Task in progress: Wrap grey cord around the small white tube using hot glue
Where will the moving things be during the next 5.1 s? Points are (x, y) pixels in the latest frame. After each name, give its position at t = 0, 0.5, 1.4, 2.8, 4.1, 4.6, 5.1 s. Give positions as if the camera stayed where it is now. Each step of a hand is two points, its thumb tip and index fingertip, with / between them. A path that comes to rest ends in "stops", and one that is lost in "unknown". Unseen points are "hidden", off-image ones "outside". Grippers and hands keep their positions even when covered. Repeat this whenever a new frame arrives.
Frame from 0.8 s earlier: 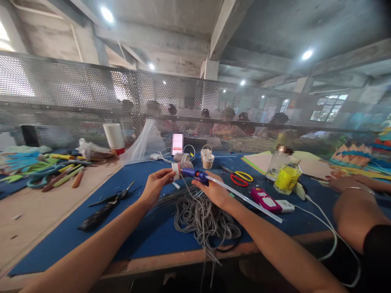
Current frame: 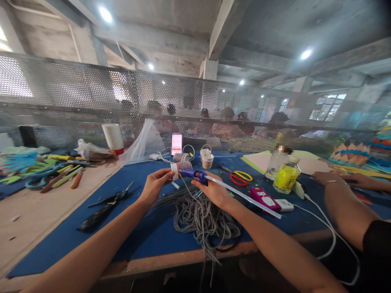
small white tube wrapped in cord: (180, 170) (179, 170) (179, 170) (184, 172) (183, 172) (182, 171) (186, 178)
blue hot glue gun: (198, 176) (198, 177) (198, 177) (209, 165) (231, 170) (231, 173) (231, 173)
left hand: (175, 172)/(176, 171) (174, 172)/(176, 170) (174, 172)/(175, 170) (177, 174)/(178, 173) (174, 173)/(175, 172) (174, 173)/(175, 171) (181, 178)/(183, 177)
right hand: (193, 182)/(198, 179) (193, 183)/(198, 180) (193, 183)/(198, 180) (204, 170)/(206, 166) (231, 168)/(233, 164) (181, 187)/(182, 184) (190, 171)/(189, 171)

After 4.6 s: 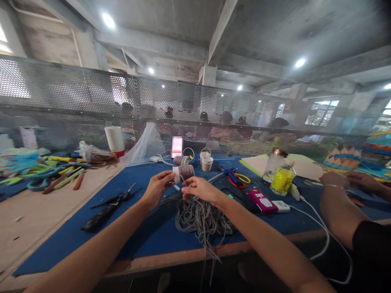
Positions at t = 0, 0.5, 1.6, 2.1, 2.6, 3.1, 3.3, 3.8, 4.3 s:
small white tube wrapped in cord: (183, 173) (187, 179) (188, 182) (189, 183) stops
left hand: (176, 174)/(177, 173) (182, 179)/(184, 178) (184, 181)/(186, 181) (184, 182)/(186, 182) stops
right hand: (183, 188)/(183, 186) (191, 173)/(190, 173) (194, 171)/(193, 173) stops

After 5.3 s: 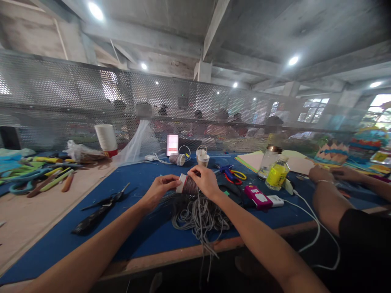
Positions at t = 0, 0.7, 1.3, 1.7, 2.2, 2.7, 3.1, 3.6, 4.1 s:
left hand: (181, 182)/(184, 183) (181, 183)/(184, 183) (181, 182)/(184, 182) (182, 182)/(185, 182) (182, 183)/(185, 183) (182, 183)/(185, 182) (181, 182)/(184, 182) (178, 177)/(182, 177) (176, 176)/(177, 178)
right hand: (190, 172)/(190, 174) (189, 173)/(190, 174) (189, 173)/(190, 174) (190, 173)/(189, 175) (189, 174)/(189, 175) (190, 173)/(190, 175) (191, 172)/(188, 174) (192, 169)/(190, 171) (213, 159)/(214, 157)

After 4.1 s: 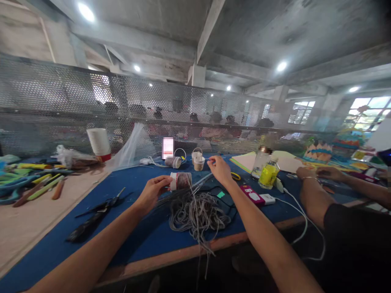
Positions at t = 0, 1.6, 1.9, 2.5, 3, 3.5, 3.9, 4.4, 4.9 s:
blue hot glue gun: (222, 169) (194, 175) (199, 171) (196, 175) (198, 173) (196, 179) (194, 178) stops
right hand: (209, 161)/(209, 160) (194, 184)/(193, 181) (196, 178)/(195, 174) (195, 183)/(197, 182) (195, 182)/(197, 180) (193, 187)/(196, 185) (194, 185)/(197, 183) stops

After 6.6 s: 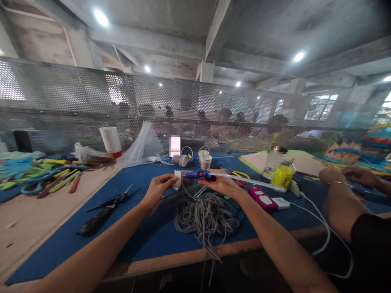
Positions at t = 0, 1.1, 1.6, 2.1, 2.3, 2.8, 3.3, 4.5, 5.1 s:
blue hot glue gun: (202, 175) hidden (202, 178) (202, 178) (202, 178) (203, 177) (203, 176) (234, 160) (229, 170)

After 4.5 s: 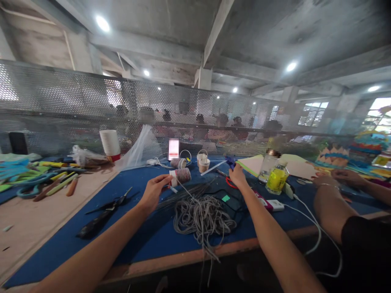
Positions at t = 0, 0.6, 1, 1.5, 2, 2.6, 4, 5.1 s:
small white tube wrapped in cord: (180, 176) (182, 175) (182, 174) (181, 176) (187, 183) (189, 185) (190, 188) (191, 190)
blue hot glue gun: (231, 164) (226, 173) stops
left hand: (173, 177)/(174, 178) (175, 178)/(177, 178) (174, 178)/(176, 177) (176, 179)/(178, 178) (181, 183)/(183, 184) (182, 186)/(183, 189) (184, 188)/(184, 192) (184, 188)/(184, 193)
right hand: (231, 169)/(235, 164) (231, 178)/(231, 174) (203, 176)/(202, 178) (188, 180)/(188, 181) (191, 175)/(191, 175) (192, 174)/(191, 175) stops

